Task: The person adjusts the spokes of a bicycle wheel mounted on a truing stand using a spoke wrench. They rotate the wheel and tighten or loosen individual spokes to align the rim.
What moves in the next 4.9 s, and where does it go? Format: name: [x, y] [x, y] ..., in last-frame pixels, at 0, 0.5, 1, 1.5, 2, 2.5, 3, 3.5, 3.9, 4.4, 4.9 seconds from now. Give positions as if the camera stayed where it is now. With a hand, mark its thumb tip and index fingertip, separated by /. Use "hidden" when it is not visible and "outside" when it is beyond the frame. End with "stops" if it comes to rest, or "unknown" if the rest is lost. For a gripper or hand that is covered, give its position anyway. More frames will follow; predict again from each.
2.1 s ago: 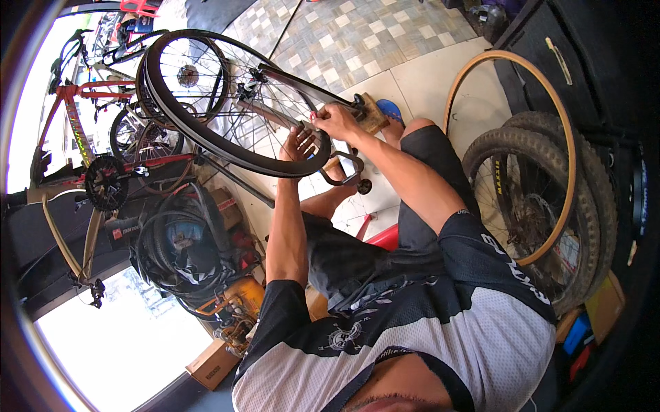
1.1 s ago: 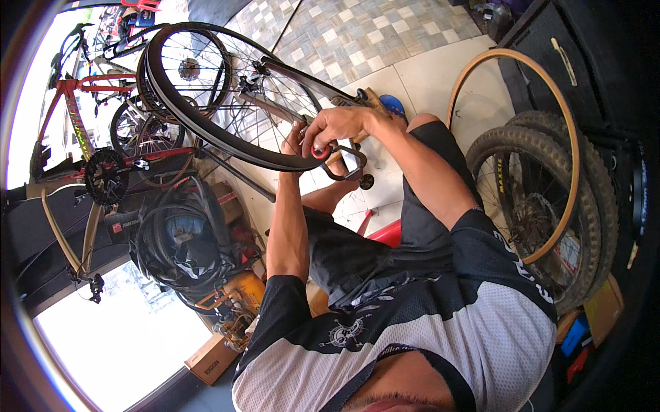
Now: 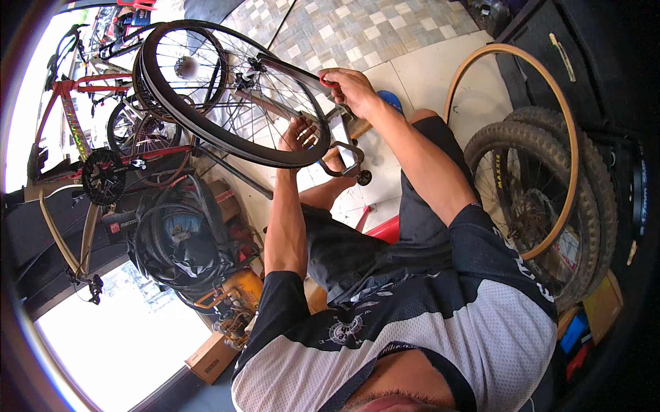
left hand: [291, 118]/[305, 118] [290, 118]/[305, 117] [290, 118]/[303, 117] [289, 118]/[304, 117] [291, 117]/[304, 117] [291, 116]/[305, 116] [300, 127]/[302, 125] [285, 132]/[288, 126] [235, 121]/[251, 124] [192, 123]/[203, 112] [268, 131]/[285, 137]
right hand: [328, 75]/[321, 78] [327, 77]/[322, 80] [327, 79]/[323, 78] [325, 79]/[327, 71] [325, 79]/[326, 73] [324, 81]/[326, 73] [323, 84]/[327, 77] [327, 89]/[329, 80] stops

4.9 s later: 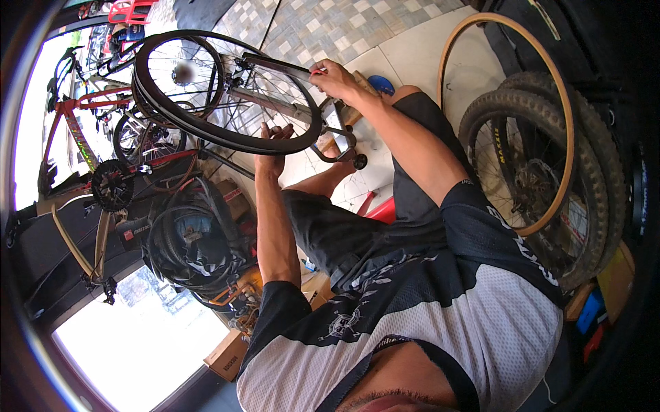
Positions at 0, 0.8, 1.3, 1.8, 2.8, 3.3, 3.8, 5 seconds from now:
left hand: [260, 125]/[278, 129] [212, 124]/[220, 116] [258, 129]/[276, 130] [200, 127]/[210, 119] [97, 268]/[88, 288] [262, 138]/[265, 133] [247, 133]/[252, 137] [270, 137]/[277, 138]

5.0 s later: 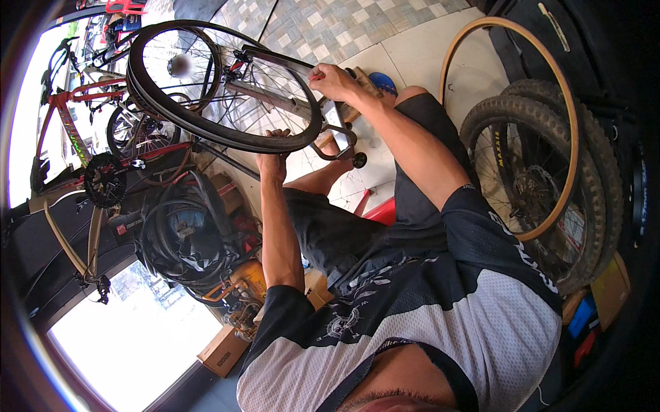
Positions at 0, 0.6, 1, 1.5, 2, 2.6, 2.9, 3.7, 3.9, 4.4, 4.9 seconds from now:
left hand: [267, 132]/[275, 133] [268, 129]/[280, 128] [246, 119]/[254, 119] [264, 120]/[271, 121] [275, 122]/[283, 118] [269, 114]/[279, 108] [272, 113]/[279, 109] [267, 124]/[271, 124] [266, 120]/[276, 122] [223, 109]/[230, 110] [282, 124]/[288, 118]

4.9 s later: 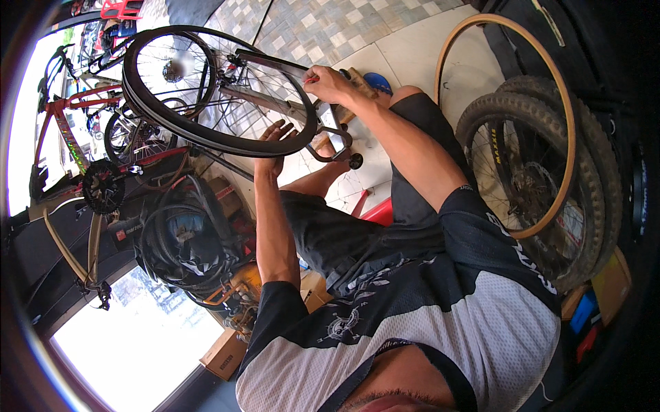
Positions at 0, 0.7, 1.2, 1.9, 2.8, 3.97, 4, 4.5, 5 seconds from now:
small red spoke wrench: [309, 79] [307, 93] [302, 112] [303, 116] [298, 124] [304, 122] [304, 124] [299, 123] [294, 128]
left hand: [278, 127]/[283, 121] [285, 119]/[287, 118] [274, 120]/[285, 119] [298, 117]/[302, 125] [294, 114]/[298, 128] [282, 126]/[288, 130] [283, 128]/[287, 131] [289, 125]/[290, 128] [288, 128]/[297, 126]
right hand: [303, 88]/[305, 82] [308, 93]/[309, 87] [304, 117]/[311, 112] [301, 122]/[304, 117] [298, 129]/[308, 120] [302, 123]/[302, 122] [302, 123]/[301, 123] [298, 124]/[297, 122] [298, 134]/[301, 127]

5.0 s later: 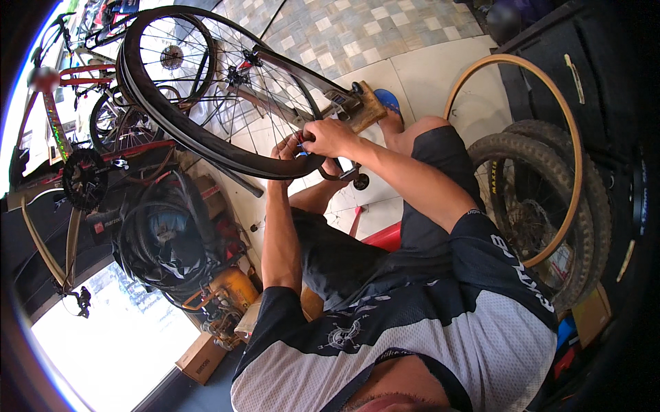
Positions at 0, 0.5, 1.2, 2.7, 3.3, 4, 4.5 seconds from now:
left hand: [295, 134]/[304, 134] [301, 133]/[309, 137] [305, 131]/[306, 134] [293, 129]/[297, 131] [297, 131]/[294, 143] [291, 125]/[295, 134] [295, 130]/[293, 142]

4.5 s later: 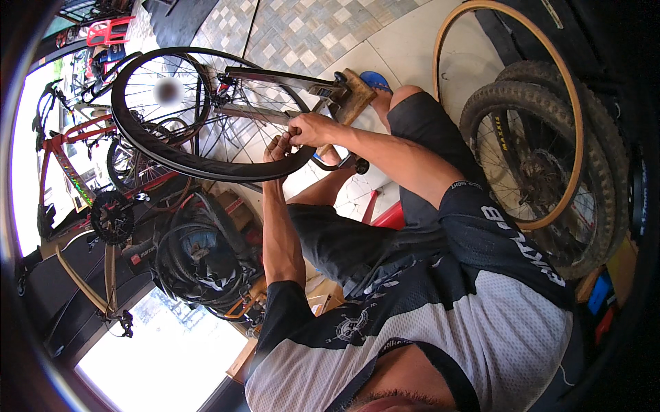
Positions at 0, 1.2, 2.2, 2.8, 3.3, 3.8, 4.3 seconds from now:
small red spoke wrench: [290, 132] [293, 133] [298, 129] [287, 115] [300, 130] [290, 135] [290, 134]
left hand: [284, 132]/[286, 143] [285, 133]/[287, 135] [291, 130]/[296, 141] [274, 129]/[285, 129] [283, 133]/[288, 129] [278, 135]/[287, 133] [285, 136]/[287, 141]
right hand: [293, 141]/[294, 136] [293, 142]/[298, 133] [295, 143]/[297, 133] [288, 120]/[295, 116] [300, 134]/[307, 127] [294, 142]/[296, 134] [292, 141]/[293, 134]

